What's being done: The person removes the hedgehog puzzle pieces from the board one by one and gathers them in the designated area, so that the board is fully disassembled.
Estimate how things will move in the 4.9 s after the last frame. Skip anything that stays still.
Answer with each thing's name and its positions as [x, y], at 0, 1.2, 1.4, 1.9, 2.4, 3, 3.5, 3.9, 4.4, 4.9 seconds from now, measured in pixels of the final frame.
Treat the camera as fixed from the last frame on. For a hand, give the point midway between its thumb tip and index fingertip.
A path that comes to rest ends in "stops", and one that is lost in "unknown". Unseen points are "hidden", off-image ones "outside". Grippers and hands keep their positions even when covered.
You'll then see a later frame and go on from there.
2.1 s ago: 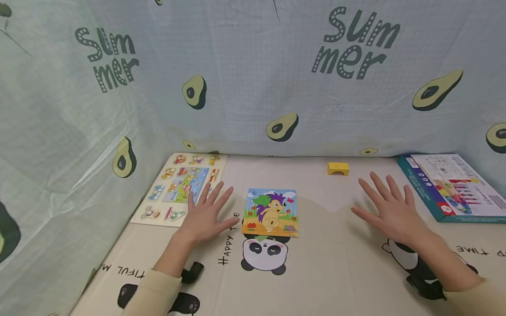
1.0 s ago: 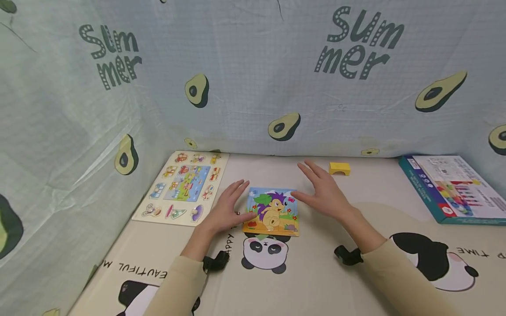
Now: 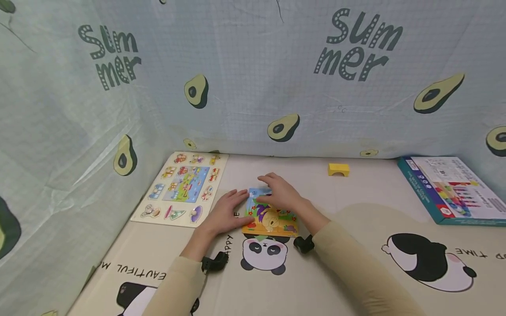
blue and green corner puzzle piece: [256, 197] [256, 197] [256, 196] [257, 195] [257, 193] [278, 190] [297, 187] [307, 191] stops
right hand: [253, 189] [252, 198] [252, 196] [250, 192] [254, 188] [272, 185] [291, 183] [302, 185] [305, 186] [304, 192]

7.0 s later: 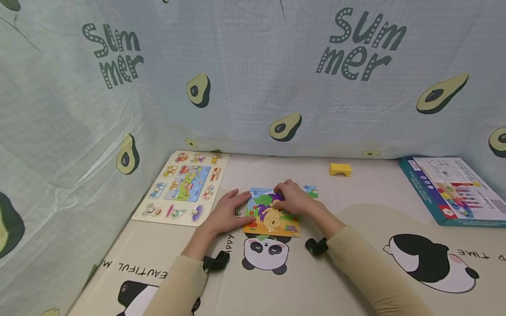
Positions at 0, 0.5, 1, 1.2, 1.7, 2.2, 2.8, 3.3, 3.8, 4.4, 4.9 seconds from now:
puzzle piece with purple spikes: [274, 197] [274, 197] [274, 197] [274, 196] [274, 195] [273, 194] [273, 192] [290, 187] [310, 186] [325, 188] [328, 191]
right hand: [269, 199] [269, 198] [269, 198] [270, 198] [270, 195] [270, 194] [271, 190] [289, 185] [309, 183] [324, 187] [327, 189]

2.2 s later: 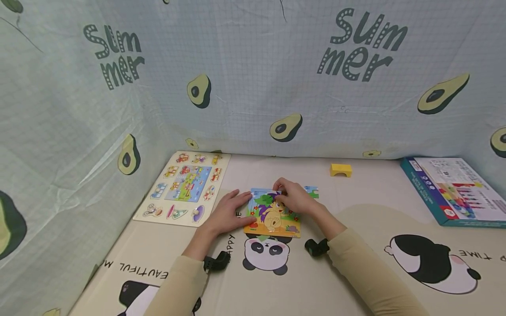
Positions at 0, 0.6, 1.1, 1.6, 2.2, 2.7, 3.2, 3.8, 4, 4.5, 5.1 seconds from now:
puzzle piece with purple spikes: [274, 195] [274, 193] [291, 188] [311, 187] [326, 189] [329, 192] stops
right hand: [271, 194] [272, 191] [290, 186] [310, 184] [325, 187] [328, 190] [327, 193] [327, 193] [325, 190] [306, 186] [282, 194]

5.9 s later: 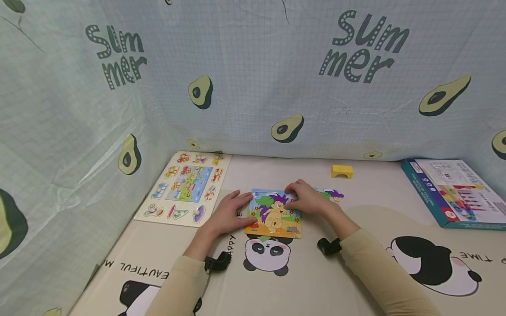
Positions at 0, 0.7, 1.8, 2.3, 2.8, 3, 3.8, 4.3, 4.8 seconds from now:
corner puzzle piece with cloud and butterfly: [291, 199] [291, 198] [291, 197] [294, 196] [305, 195] [312, 195] [332, 195] [341, 193] [347, 194]
right hand: [281, 199] [281, 198] [284, 194] [287, 191] [299, 190] [307, 191] [327, 190] [335, 189] [341, 189]

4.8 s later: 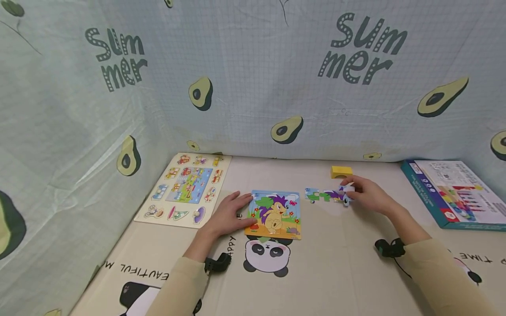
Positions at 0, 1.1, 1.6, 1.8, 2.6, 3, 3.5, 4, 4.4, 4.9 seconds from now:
right hand: [340, 190] [345, 194] [344, 197] [343, 197] [314, 187] [283, 193] [265, 202] [259, 210] [258, 210] [259, 206]

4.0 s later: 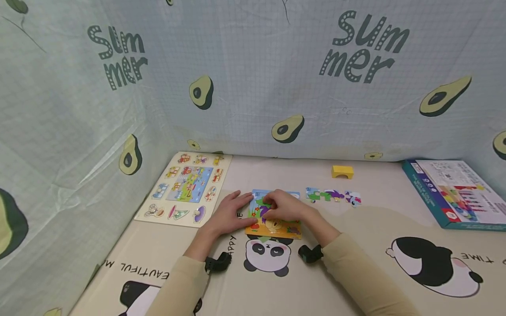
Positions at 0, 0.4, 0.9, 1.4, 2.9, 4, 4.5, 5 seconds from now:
puzzle piece with red flower: [258, 212] [258, 211] [259, 209] [260, 209] [311, 212] [313, 211] stops
right hand: [259, 209] [259, 210] [259, 206] [261, 203] [311, 206] [312, 210] [308, 206] [286, 202]

